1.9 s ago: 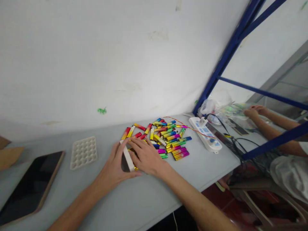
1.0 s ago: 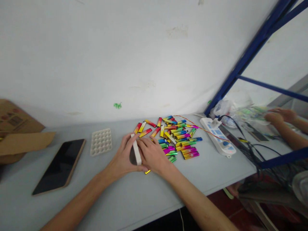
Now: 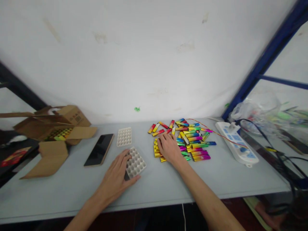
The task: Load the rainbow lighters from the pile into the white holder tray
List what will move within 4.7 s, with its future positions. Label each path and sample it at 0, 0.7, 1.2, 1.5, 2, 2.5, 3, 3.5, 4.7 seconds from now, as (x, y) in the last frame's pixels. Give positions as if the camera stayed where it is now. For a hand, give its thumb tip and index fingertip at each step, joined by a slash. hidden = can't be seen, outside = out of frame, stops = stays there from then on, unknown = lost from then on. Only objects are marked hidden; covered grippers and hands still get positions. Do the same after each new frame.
white holder tray: (135, 163) (134, 147) (129, 162) (126, 152) (141, 152) (142, 149) (143, 149) (140, 148) (140, 148)
white holder tray: (124, 137) (124, 137) (123, 136) (129, 139) (138, 138) (141, 136) stops
bunch of rainbow lighters: (160, 149) (160, 148) (164, 153) stops
red and gold lighter: (152, 128) (152, 128) (152, 128) (152, 128) (152, 128) (152, 128) (152, 128) (152, 128) (132, 125)
left hand: (137, 173)/(133, 158) (132, 158)/(132, 144) (132, 176)/(126, 159) (131, 163)/(126, 150) (147, 160)/(139, 149) (148, 156)/(140, 150) (147, 156)/(140, 150) (141, 149)/(137, 143) (133, 117)/(133, 120)
right hand: (158, 140)/(158, 138) (161, 136)/(159, 135) (130, 143)/(129, 140) (137, 144)/(137, 142) (143, 142)/(141, 140) (151, 140)/(152, 143) (150, 141)/(152, 143) (168, 122)/(168, 125) (175, 124)/(179, 137)

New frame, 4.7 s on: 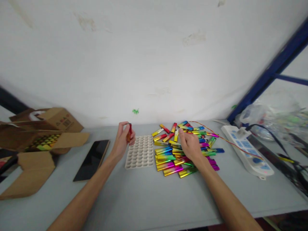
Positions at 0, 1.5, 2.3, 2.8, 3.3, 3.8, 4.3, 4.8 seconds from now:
red and gold lighter: (160, 137) (160, 137) (160, 137) (160, 137) (161, 134) (144, 132) (131, 145) (120, 137)
left hand: (130, 124)/(130, 127) (132, 136)/(133, 133) (131, 134)/(130, 133) (134, 130)/(130, 120) (164, 138)/(161, 137) (149, 131)/(145, 128) (133, 136)/(131, 150) (124, 130)/(124, 134)
right hand: (179, 131)/(183, 146) (142, 171)/(141, 154) (142, 169)/(142, 154) stops

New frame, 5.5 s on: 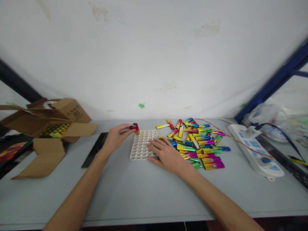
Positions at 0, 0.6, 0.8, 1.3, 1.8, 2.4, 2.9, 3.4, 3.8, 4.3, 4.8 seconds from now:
red and gold lighter: (173, 133) (173, 133) (173, 133) (167, 125) (172, 127) (144, 133) (138, 128) (132, 130) (135, 132) (136, 131) (137, 130)
left hand: (136, 130)/(135, 127) (139, 131)/(137, 126) (138, 131)/(137, 124) (175, 128)/(170, 131) (179, 128)/(175, 129) (147, 125)/(144, 137) (138, 117)/(141, 129) (136, 130)/(135, 128) (138, 132)/(138, 132) (138, 131)/(138, 125) (168, 126)/(175, 123)
right hand: (148, 159)/(147, 147) (145, 159)/(147, 148) (144, 158)/(148, 148) (171, 135)/(173, 141) (192, 120)/(190, 131) (170, 134)/(174, 147) (156, 143)/(160, 145) (145, 166)/(146, 147) (147, 162)/(147, 147) (146, 162)/(146, 147) (195, 120)/(193, 126)

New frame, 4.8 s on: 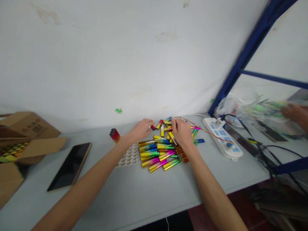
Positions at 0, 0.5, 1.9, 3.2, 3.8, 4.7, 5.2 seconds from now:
red and gold lighter: (152, 126) (149, 125) (104, 132) (115, 137) (114, 140) stops
red and gold lighter: (159, 124) (159, 124) (159, 124) (159, 124) (158, 121) (110, 149) (104, 148)
left hand: (149, 129)/(155, 125) (154, 125)/(155, 125) (110, 126)/(106, 129) (118, 136)/(120, 132) (162, 123)/(157, 125) (111, 141)/(110, 153) (104, 139)/(107, 151)
right hand: (171, 120)/(171, 126) (169, 120)/(170, 127) (126, 173)/(125, 155) (127, 166)/(128, 155) (144, 144)/(151, 147) (136, 157)/(141, 159) (136, 156)/(138, 157)

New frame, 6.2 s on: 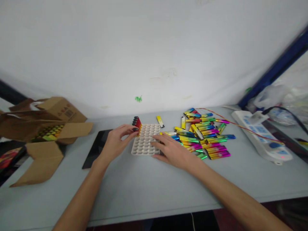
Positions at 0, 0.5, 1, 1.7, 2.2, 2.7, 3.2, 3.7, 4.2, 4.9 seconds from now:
red and gold lighter: hidden hidden (202, 113) (196, 111) (196, 111) (198, 103) (155, 132) (151, 137) (148, 140) (141, 139)
red and gold lighter: hidden hidden hidden hidden hidden (192, 105) (155, 129) (150, 133) (148, 136) (150, 136)
left hand: (138, 133)/(138, 130) (137, 134)/(131, 129) (139, 117)/(136, 120) (198, 113)/(196, 114) (195, 115)/(190, 114) (195, 108)/(193, 107) (156, 135)/(158, 132) (151, 137)/(153, 130) (153, 132)/(148, 148) (153, 133)/(146, 146)
right hand: (154, 156)/(151, 146) (153, 155)/(152, 146) (150, 155)/(152, 144) (151, 197)/(159, 185) unknown

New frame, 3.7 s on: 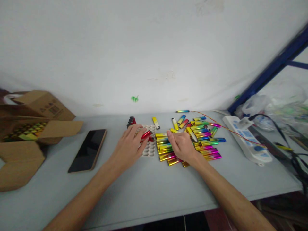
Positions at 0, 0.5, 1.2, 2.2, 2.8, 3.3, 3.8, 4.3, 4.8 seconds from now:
red and gold lighter: (147, 139) (145, 142) (136, 141) (124, 131) (128, 136) (131, 132) (129, 133) stops
red and gold lighter: (146, 134) (144, 137) (145, 137) (145, 137) (145, 137) (145, 137) (149, 138) (141, 141) (138, 138)
left hand: (146, 138)/(149, 131) (150, 134)/(144, 150) (149, 135)/(141, 148) (132, 129)/(130, 130) (133, 138)/(133, 138) (137, 132)/(139, 126) (152, 141)/(155, 138) (145, 130)/(142, 148) (140, 125)/(144, 136)
right hand: (167, 134)/(172, 148) (160, 138)/(168, 143) (160, 139)/(164, 144) (149, 158)/(146, 145) (148, 158)/(145, 145) (145, 159)/(146, 144) (168, 130)/(167, 132) (166, 132)/(165, 135) (160, 137)/(161, 139)

